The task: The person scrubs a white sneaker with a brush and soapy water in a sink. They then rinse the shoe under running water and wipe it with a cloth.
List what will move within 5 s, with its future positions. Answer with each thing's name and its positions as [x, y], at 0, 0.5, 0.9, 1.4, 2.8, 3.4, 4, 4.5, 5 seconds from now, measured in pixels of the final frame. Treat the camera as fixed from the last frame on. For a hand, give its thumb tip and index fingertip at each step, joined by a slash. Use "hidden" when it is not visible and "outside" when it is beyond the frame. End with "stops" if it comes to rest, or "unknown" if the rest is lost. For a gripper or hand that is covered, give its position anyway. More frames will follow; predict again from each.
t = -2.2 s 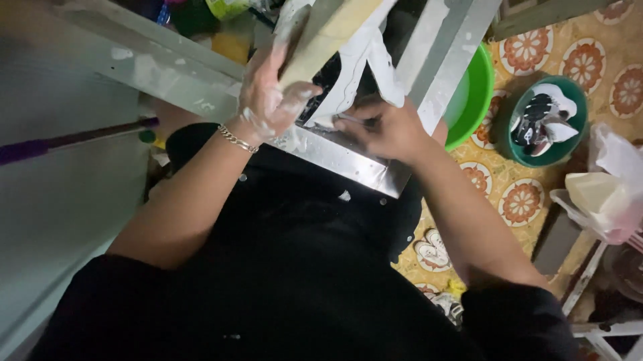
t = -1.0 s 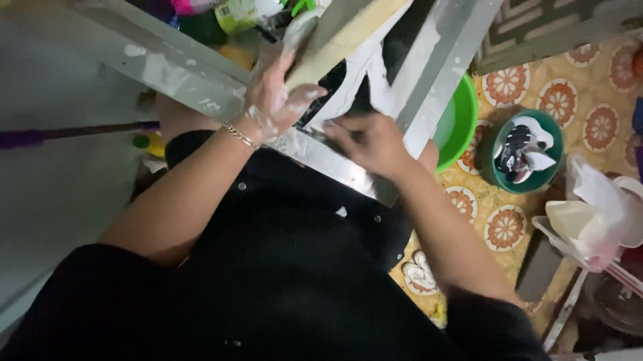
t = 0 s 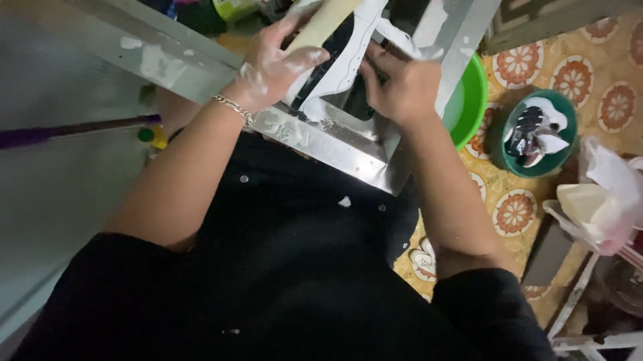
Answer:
white sneaker with black stripe and tan sole: [339, 42] [354, 43] [353, 37] [306, 58] [294, 68] [288, 71] [285, 90] [286, 81] [291, 71]
white and grey scrub brush: [331, 114] [331, 114] [332, 112] hidden hidden [335, 77] hidden hidden hidden
left hand: [330, 50]/[327, 10] [332, 51]/[334, 23] [328, 53]/[301, 11] [309, 44]/[310, 5] [291, 101]/[282, 45] [264, 59]/[304, 40] [274, 146]/[300, 69] [271, 116]/[301, 58] [273, 108]/[300, 50]
right hand: [361, 77]/[365, 84] [318, 110]/[320, 108] [320, 109]/[319, 118] [349, 85]/[356, 64] [362, 41]/[358, 28] [339, 88]/[339, 70] [316, 86]/[325, 79] [299, 114]/[305, 79] [289, 108]/[302, 93]

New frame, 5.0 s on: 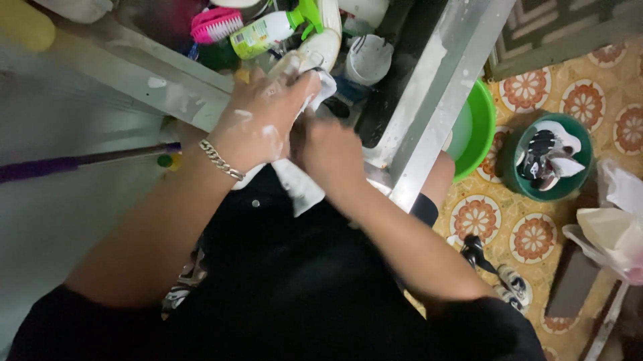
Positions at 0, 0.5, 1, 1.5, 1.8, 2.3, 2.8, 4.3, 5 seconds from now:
white and grey scrub brush: hidden hidden hidden [319, 110] [318, 107] [304, 135] hidden hidden [314, 98]
left hand: [281, 139]/[306, 87] [277, 126]/[298, 84] [277, 129]/[300, 85] [284, 145]/[304, 87] [279, 131]/[305, 88] [279, 136]/[302, 90] [283, 138]/[300, 87] [277, 115]/[297, 72] [275, 121]/[303, 82]
right hand: [296, 138]/[308, 124] [304, 126]/[306, 108] [303, 132]/[311, 122] [311, 109]/[322, 125] [316, 112]/[330, 124] [302, 139]/[319, 150] [310, 109]/[323, 128] [302, 107]/[310, 101] [313, 102]/[324, 119]

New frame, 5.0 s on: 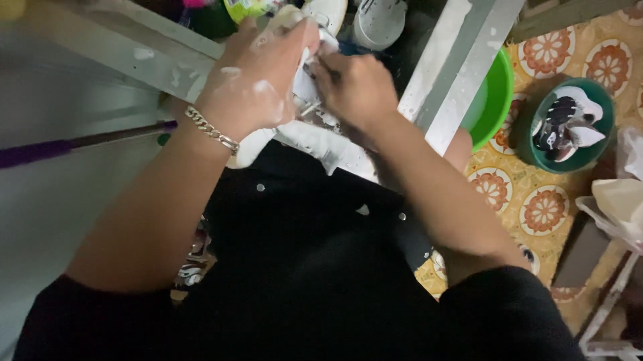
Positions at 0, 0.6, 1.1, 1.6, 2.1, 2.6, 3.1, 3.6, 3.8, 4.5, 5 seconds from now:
white sneaker with black stripe and tan sole: [298, 78] [298, 81] [297, 77] [297, 87] [305, 86] [303, 91] [302, 93] [252, 90] [253, 108] [209, 24] [242, 1]
white and grey scrub brush: [321, 68] [322, 95] [305, 101] [342, 89] [315, 114] [335, 118] [322, 89] [405, 61] [371, 34] [299, 44] [391, 23]
left hand: [279, 96]/[309, 49] [280, 106]/[305, 61] [281, 105]/[306, 62] [281, 106]/[307, 72] [283, 115]/[308, 71] [287, 124]/[309, 74] [292, 129]/[308, 74] [232, 70]/[264, 40] [244, 85]/[272, 50] [216, 68]/[234, 42] [218, 28]/[219, 19]
right hand: [320, 72]/[333, 92] [326, 99]/[328, 105] [313, 109]/[323, 121] [345, 103]/[341, 98] [326, 117]/[314, 119] [341, 128]/[335, 124] [320, 102]/[321, 94] [400, 74]/[414, 48] [358, 56]/[362, 55] [288, 68]/[292, 61] [398, 20]/[405, 16]

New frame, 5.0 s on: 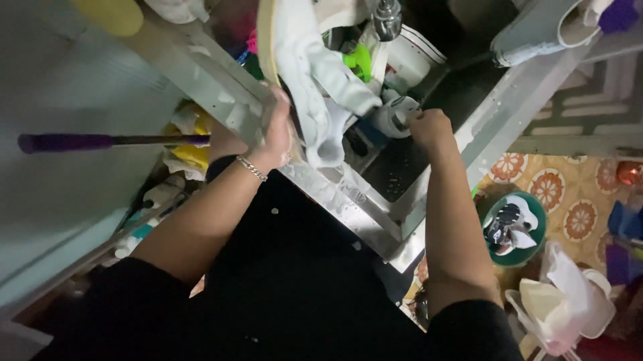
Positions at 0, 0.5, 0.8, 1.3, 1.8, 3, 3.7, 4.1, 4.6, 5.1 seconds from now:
white sneaker with black stripe and tan sole: [306, 70] [322, 79] [373, 94] [373, 117] [377, 122] [381, 122] [386, 122] [385, 116] [382, 114] [378, 118]
white and grey scrub brush: [407, 117] [415, 110] [360, 163] [357, 169] [355, 175] hidden [349, 173] [340, 167] stops
left hand: [282, 86]/[279, 73] [319, 104]/[313, 89] [364, 127]/[348, 76] [360, 149]/[350, 99] [357, 159]/[351, 103] [360, 162]/[349, 101] [369, 149]/[354, 102] [371, 143]/[354, 101] [375, 124]/[359, 100] [384, 114]/[342, 107]
right hand: [414, 118]/[419, 116] [419, 116]/[423, 110] [357, 165]/[357, 156] [338, 169]/[334, 170] [352, 181]/[352, 173] [346, 175]/[347, 172] [350, 177]/[349, 173] [347, 169]/[345, 167] [340, 166]/[346, 173] [346, 172]/[347, 159]

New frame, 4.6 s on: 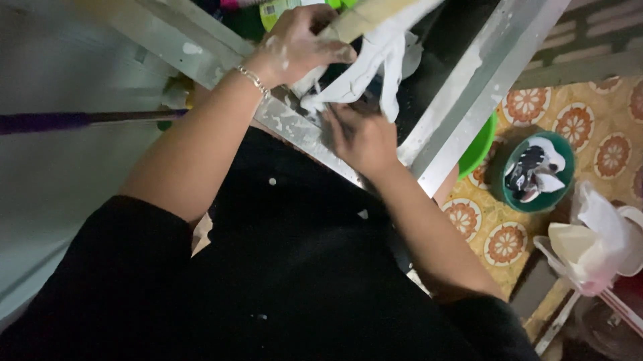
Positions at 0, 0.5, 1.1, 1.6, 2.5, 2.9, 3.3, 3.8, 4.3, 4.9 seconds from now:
white sneaker with black stripe and tan sole: [367, 45] [362, 50] [367, 47] [363, 44] [355, 55] [357, 57] [355, 57] [356, 47] [356, 26] [337, 91]
white and grey scrub brush: [328, 116] [327, 114] hidden hidden hidden [338, 127] [342, 128] [348, 129] [433, 99] [433, 22]
left hand: [358, 56]/[340, 35] [367, 42]/[321, 45] [378, 41]/[338, 36] [371, 47]/[325, 33] [341, 53]/[344, 55] [339, 61]/[342, 59] [337, 60]/[340, 54] [339, 52]/[336, 47] [333, 22]/[342, 25] [317, 81]/[318, 85]
right hand: [329, 114]/[337, 122] [336, 120]/[335, 105] [350, 104]/[353, 106] [351, 96]/[355, 95] [353, 99]/[362, 120] [336, 123]/[332, 120] [350, 117]/[352, 98] [350, 113]/[340, 118] [437, 109]/[434, 92] [396, 44]/[398, 44]

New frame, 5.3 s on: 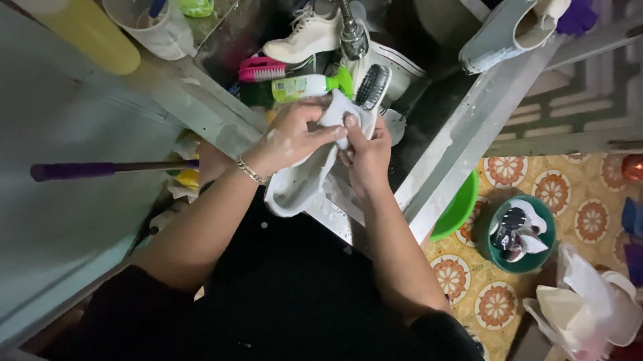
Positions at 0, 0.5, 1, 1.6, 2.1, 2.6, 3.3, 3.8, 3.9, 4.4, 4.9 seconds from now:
white sneaker with black stripe and tan sole: [309, 165] [316, 146] [315, 126] [321, 118] [317, 151] [316, 148] [329, 164] [332, 172] [333, 169] [330, 170] [330, 175]
white and grey scrub brush: [372, 97] [383, 99] [386, 95] [384, 83] [369, 86] [385, 124] [397, 110] [399, 115] [422, 114] [386, 130] [382, 137]
left hand: [345, 134]/[324, 132] [310, 50]/[310, 48] unknown
right hand: [352, 113]/[355, 121] [363, 114]/[361, 121] [367, 99]/[361, 109] [364, 83]/[358, 94] [346, 97]/[346, 107] [386, 132]/[394, 131] [396, 119]/[395, 108] [391, 123]/[402, 117] [414, 115]/[425, 107] [385, 131]/[397, 123] [386, 128]/[393, 122]

